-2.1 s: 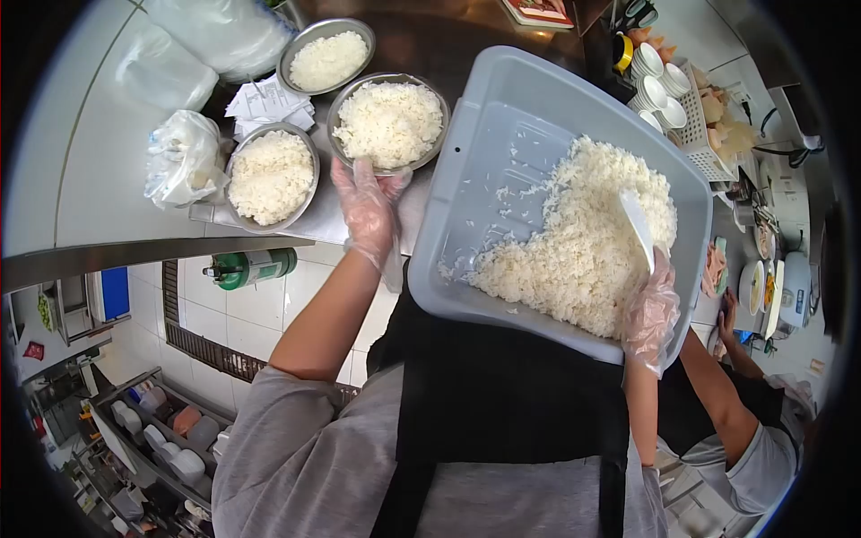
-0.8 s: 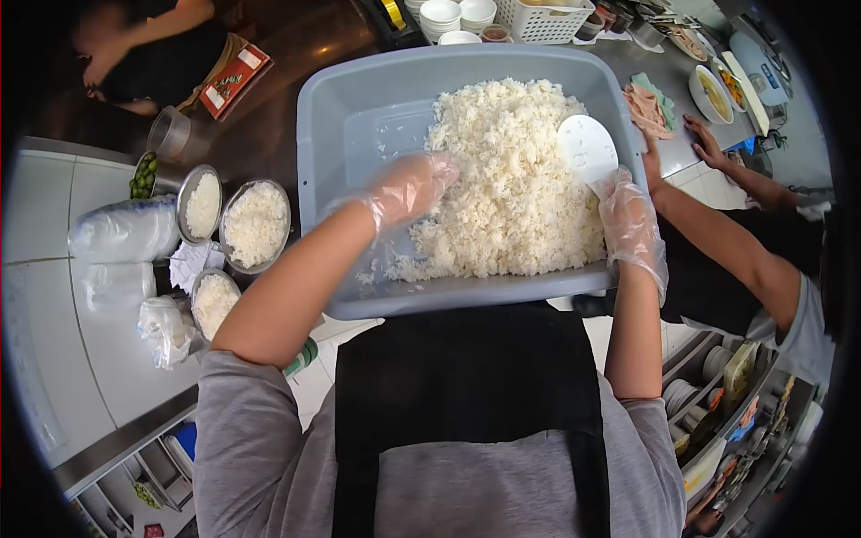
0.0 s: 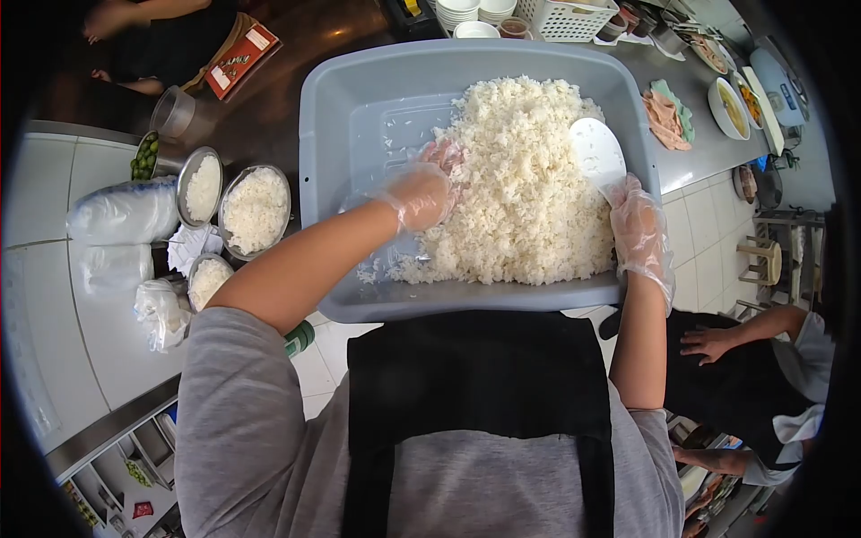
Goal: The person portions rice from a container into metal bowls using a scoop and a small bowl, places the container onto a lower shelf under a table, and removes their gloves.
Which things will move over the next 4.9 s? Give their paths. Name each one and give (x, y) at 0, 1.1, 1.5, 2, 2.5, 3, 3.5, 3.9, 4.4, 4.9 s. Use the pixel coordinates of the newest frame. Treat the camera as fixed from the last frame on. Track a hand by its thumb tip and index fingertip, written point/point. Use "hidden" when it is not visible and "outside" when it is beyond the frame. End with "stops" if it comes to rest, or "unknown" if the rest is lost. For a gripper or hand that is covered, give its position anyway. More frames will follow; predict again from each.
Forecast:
left hand: (450, 195)/(458, 162) (473, 133)/(468, 120) (454, 158)/(457, 145) (449, 289)/(420, 263) (412, 280)/(407, 276) (402, 225)/(419, 209) (393, 288)/(394, 247) (404, 298)/(413, 262) (423, 222)/(434, 199) (388, 202)/(395, 163)

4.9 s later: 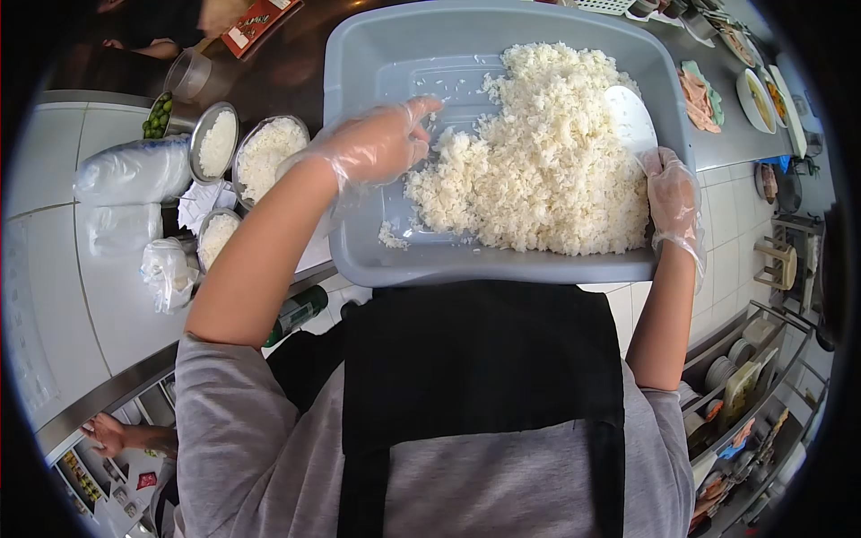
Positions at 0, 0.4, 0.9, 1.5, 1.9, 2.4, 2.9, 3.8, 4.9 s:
gray plastic rice tub: (503, 144) (504, 143) (503, 134) (504, 135) (504, 136) (508, 135) (507, 135) (568, 132) (548, 132)
white plastic rice scoop: (632, 125) (632, 124) (632, 125) (632, 123) (632, 124) (631, 124) (634, 128) (665, 136) (648, 226)
left hand: (423, 151)/(432, 113) (456, 195)/(478, 143) (569, 231)/(593, 163) (637, 236)/(652, 180) (628, 260)/(652, 182) (440, 211)/(440, 176) (438, 189)/(453, 156) (363, 111)/(366, 91) (475, 45)/(460, 30)
right hand: (652, 154)/(660, 151) (651, 151)/(660, 152) (651, 154)/(662, 150) (651, 153)/(660, 146) (651, 153)/(660, 147) (650, 153)/(661, 146) (650, 156)/(661, 153) (683, 225)/(696, 220) (622, 307)/(629, 313)

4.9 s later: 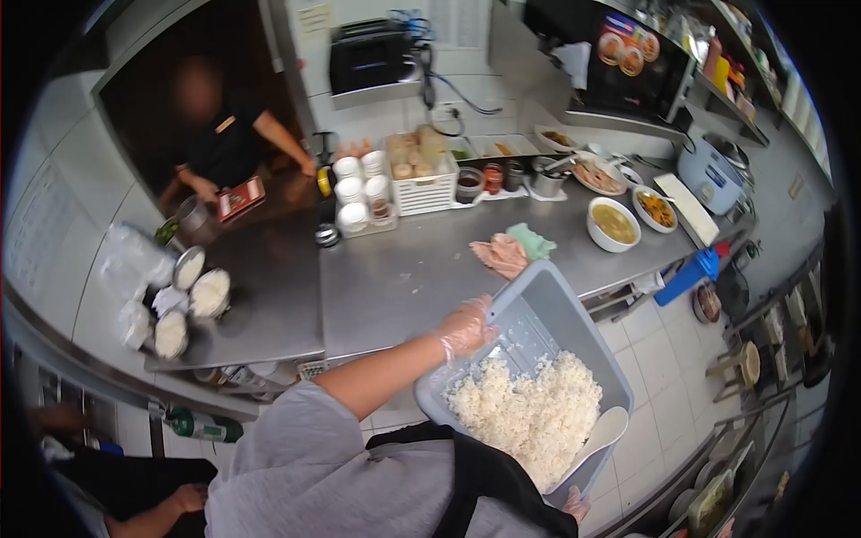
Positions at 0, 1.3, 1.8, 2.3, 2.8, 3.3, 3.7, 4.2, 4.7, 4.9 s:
gray plastic rice tub: (527, 383) hidden hidden (716, 261) (708, 292) (698, 345) (710, 350) stops
white plastic rice scoop: (596, 441) hidden hidden (740, 309) hidden hidden hidden hidden hidden hidden

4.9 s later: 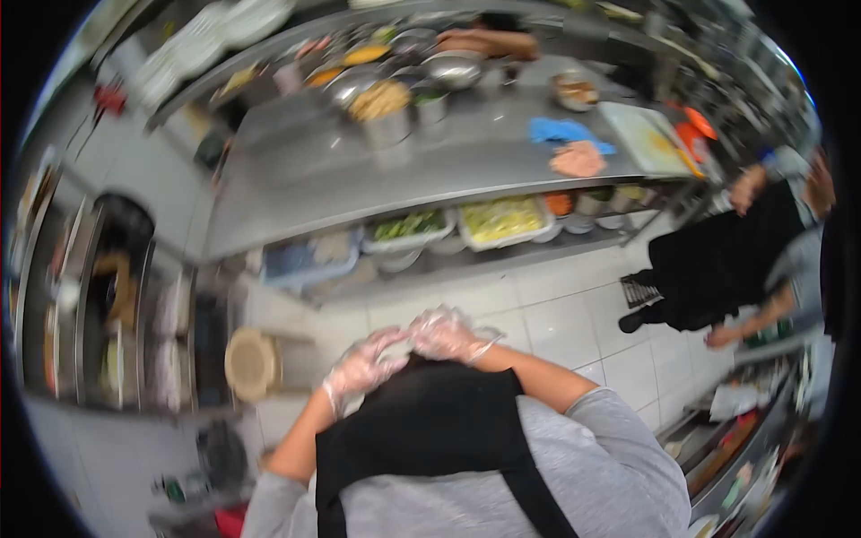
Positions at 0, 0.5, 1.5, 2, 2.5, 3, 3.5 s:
left hand: (403, 365)/(406, 334) (329, 406)/(333, 377) (236, 423)/(232, 407) (278, 283)/(285, 289) (301, 252)/(306, 256) (275, 252)/(278, 253) (270, 320)/(273, 321)
right hand: (416, 341)/(413, 333) (375, 340)/(372, 322) (320, 260)/(320, 266) (311, 258)/(313, 254) (301, 267)/(291, 254) (353, 268)/(338, 263) (292, 291)/(293, 291)

